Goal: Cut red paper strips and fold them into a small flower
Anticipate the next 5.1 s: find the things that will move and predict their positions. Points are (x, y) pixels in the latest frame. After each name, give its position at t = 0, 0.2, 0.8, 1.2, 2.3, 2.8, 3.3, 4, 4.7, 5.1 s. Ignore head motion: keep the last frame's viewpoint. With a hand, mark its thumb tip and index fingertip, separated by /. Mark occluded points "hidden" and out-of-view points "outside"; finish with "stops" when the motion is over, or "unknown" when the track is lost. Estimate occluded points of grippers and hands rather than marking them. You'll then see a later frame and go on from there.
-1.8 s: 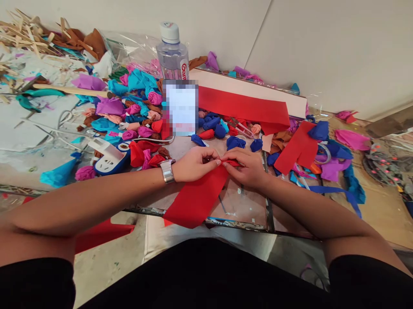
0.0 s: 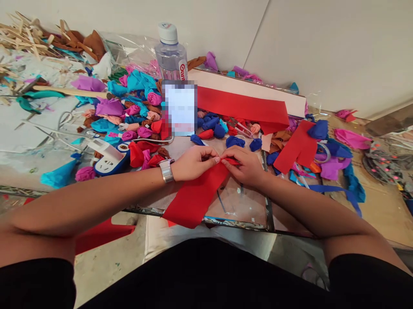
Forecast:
right hand: (223, 162)/(220, 160) (224, 162)/(221, 160) (225, 161)/(223, 160) (227, 159)/(226, 157) (227, 157)/(227, 156) (225, 158)/(225, 156) (224, 160)/(224, 157) (223, 164)/(221, 161) stops

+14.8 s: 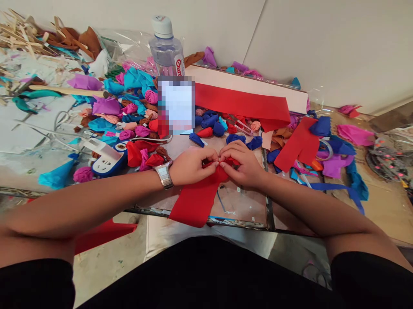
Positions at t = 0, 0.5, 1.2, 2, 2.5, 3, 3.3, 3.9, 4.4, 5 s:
red paper strip: (197, 197) (198, 198) (201, 197) (194, 193) (198, 173) (166, 132) (168, 147) (160, 145) (162, 149) (162, 150)
left hand: (218, 164)/(214, 167) (219, 167)/(218, 168) (221, 172)/(218, 172) (182, 196)/(197, 201) (187, 199)/(200, 191) unknown
right hand: (221, 163)/(221, 163) (222, 164)/(224, 166) (225, 161)/(225, 163) (235, 143)/(235, 146) (258, 124)/(257, 126) (254, 135)/(253, 138) (238, 143)/(237, 143) (282, 132)/(263, 142) (236, 159)/(230, 155) (231, 166)/(227, 164)

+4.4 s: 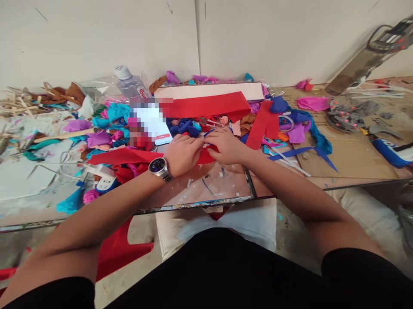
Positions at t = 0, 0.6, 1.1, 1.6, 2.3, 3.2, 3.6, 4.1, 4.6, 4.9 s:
red paper strip: (146, 157) (146, 158) (147, 159) (145, 159) (140, 160) (136, 159) stops
left hand: (201, 150)/(201, 148) (202, 154)/(202, 157) (201, 156)/(202, 158) (201, 157)/(202, 160) (203, 160)/(199, 165) (197, 162)/(200, 163) (202, 156)/(201, 162) stops
right hand: (208, 149)/(203, 148) (206, 156)/(204, 156) (205, 155)/(204, 157) (206, 154)/(206, 156) (204, 156)/(203, 156) stops

